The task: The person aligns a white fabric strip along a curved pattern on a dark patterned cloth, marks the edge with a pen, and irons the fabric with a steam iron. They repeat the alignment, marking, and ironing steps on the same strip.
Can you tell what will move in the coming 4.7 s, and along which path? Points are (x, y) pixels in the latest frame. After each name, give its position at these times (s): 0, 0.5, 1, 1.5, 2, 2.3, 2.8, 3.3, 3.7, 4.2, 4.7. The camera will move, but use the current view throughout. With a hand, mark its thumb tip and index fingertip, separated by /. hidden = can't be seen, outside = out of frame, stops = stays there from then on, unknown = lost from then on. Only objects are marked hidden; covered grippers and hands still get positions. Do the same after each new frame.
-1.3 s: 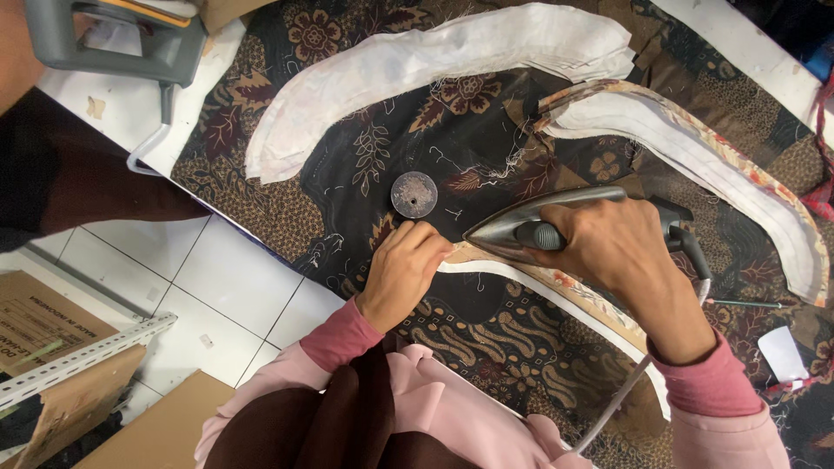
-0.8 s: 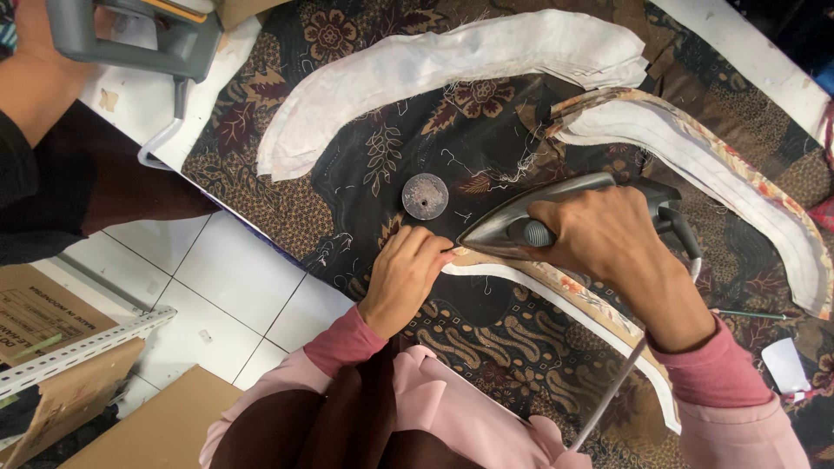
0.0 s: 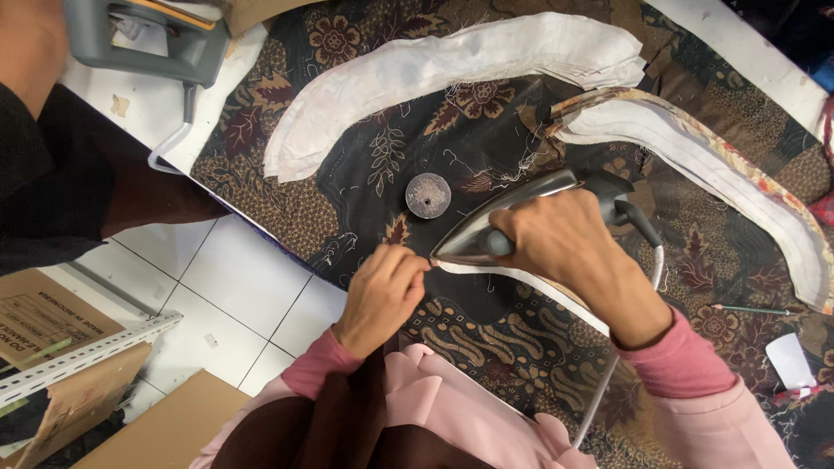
dark grey clothes iron: (538, 221) (512, 242) (736, 407) outside outside stops
dark green pen: (753, 310) (753, 310) (753, 310) (753, 310) (753, 310) (751, 361) (747, 452) outside stops
left hand: (418, 273)/(423, 262) (396, 256)/(410, 243) (494, 294)/(504, 289) (570, 342)/(584, 337) (560, 329)/(576, 325) (465, 259)/(475, 247) (579, 356)/(598, 353) (659, 408)/(659, 410) (650, 403)/(655, 405) (642, 397)/(641, 404) (633, 394)/(640, 398)
right hand: (496, 248)/(509, 233) (463, 261)/(485, 248) (696, 398)/(715, 383) outside (690, 381)/(703, 368) (713, 319)/(716, 292) (731, 439)/(754, 459) (657, 443)/(669, 457) (660, 445)/(688, 465) (650, 457)/(670, 450) (648, 434)/(666, 448)

